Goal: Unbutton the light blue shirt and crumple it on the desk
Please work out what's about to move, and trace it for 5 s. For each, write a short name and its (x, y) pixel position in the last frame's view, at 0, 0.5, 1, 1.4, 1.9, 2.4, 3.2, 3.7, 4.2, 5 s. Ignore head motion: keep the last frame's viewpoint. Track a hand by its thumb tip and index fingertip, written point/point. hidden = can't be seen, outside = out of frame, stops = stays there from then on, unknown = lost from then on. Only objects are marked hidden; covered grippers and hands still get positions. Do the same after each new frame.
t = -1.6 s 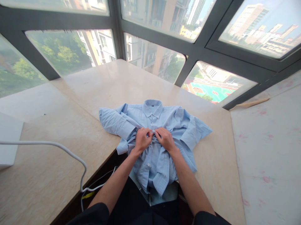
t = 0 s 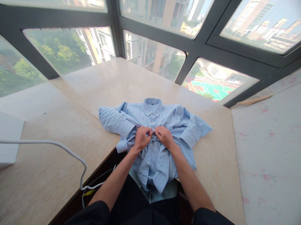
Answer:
left hand: (151, 133)/(150, 135) (151, 133)/(150, 135) (151, 133)/(149, 135) (151, 133)/(147, 136) (151, 133)/(145, 135) (150, 133)/(145, 135) (148, 132)/(147, 133) (151, 135)/(151, 130) (148, 136)/(152, 130) (154, 131)/(152, 123)
right hand: (155, 131)/(154, 132) (155, 131)/(154, 133) (155, 131)/(155, 134) (156, 132)/(156, 135) (155, 131)/(154, 132) (155, 132)/(154, 134) (153, 135)/(151, 134) (153, 136)/(149, 134) (153, 136)/(150, 132) (164, 136)/(164, 138)

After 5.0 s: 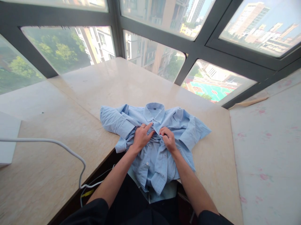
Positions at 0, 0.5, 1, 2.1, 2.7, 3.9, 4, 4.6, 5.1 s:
left hand: (154, 131)/(152, 123) (150, 134)/(151, 133) (151, 133)/(152, 131) (152, 133)/(154, 131) (151, 132)/(153, 131) (152, 134)/(154, 127) (153, 135)/(155, 126) (151, 132)/(150, 125) (149, 132)/(151, 130)
right hand: (164, 136)/(164, 138) (151, 136)/(155, 126) (155, 133)/(154, 133) (155, 133)/(155, 134) (156, 133)/(155, 135) (160, 135)/(167, 140) (156, 135)/(164, 140) (152, 132)/(151, 131) (155, 130)/(155, 132)

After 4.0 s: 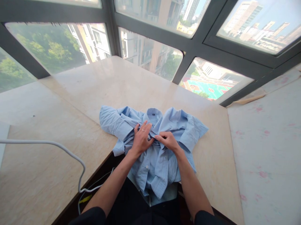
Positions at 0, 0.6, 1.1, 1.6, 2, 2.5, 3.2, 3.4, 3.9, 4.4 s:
light blue shirt: (153, 144) (152, 144) (152, 144) (152, 144) (152, 145) (152, 145) (153, 144) (153, 145) (156, 146) (148, 132)
left hand: (152, 136)/(153, 126) (150, 133)/(149, 125) (148, 133)/(150, 131) (149, 130)/(148, 129) (148, 131)/(148, 130) (149, 129)/(147, 131) (150, 129)/(147, 130) (153, 148)/(148, 127) (129, 142)/(138, 143) (123, 108)/(122, 109)
right hand: (155, 136)/(163, 141) (151, 132)/(150, 132) (154, 131)/(154, 133) (152, 133)/(151, 131) (152, 131)/(150, 132) (151, 132)/(150, 133) (163, 125)/(163, 123) (193, 125)/(193, 123) (187, 158)/(185, 136) (196, 132)/(194, 136)

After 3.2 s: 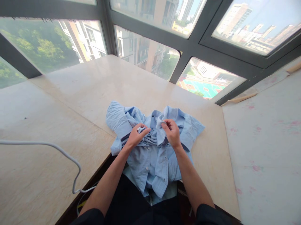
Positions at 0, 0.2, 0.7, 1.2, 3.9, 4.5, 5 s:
light blue shirt: (152, 144) (153, 144) (156, 146) (149, 132) hidden (117, 94) (117, 103)
left hand: (149, 129)/(146, 130) (153, 148)/(147, 127) (128, 143)/(137, 143) (122, 108)/(120, 109) unknown
right hand: (162, 124)/(162, 123) (191, 124)/(191, 121) (186, 156)/(184, 134) (194, 131)/(192, 134) unknown

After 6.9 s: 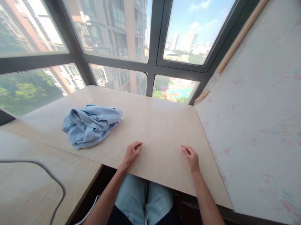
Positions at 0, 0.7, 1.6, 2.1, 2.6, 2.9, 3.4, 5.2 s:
light blue shirt: (91, 126) (93, 126) (166, 136) (156, 153) (162, 156) (160, 149) (162, 150) (115, 125)
left hand: (140, 145)/(142, 144) (100, 126)/(102, 116) (144, 110)/(142, 107) (132, 135)/(141, 120) (136, 125)/(132, 128) (135, 114)/(129, 122) (157, 141)/(152, 146) (53, 100)/(55, 99)

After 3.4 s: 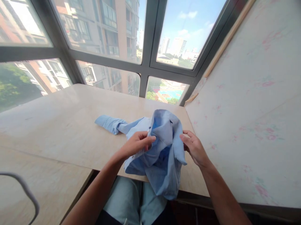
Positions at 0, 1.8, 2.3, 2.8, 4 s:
light blue shirt: (158, 150) (107, 127) (112, 132) (99, 135) (88, 129)
left hand: (152, 141)/(147, 146) (33, 99)/(35, 99) (102, 112)/(102, 107) (118, 140)/(101, 127) (81, 133)/(84, 131)
right hand: (180, 136)/(178, 134) (172, 126)/(170, 123) (124, 146)/(130, 134) (109, 156)/(104, 153) (144, 146)/(140, 147)

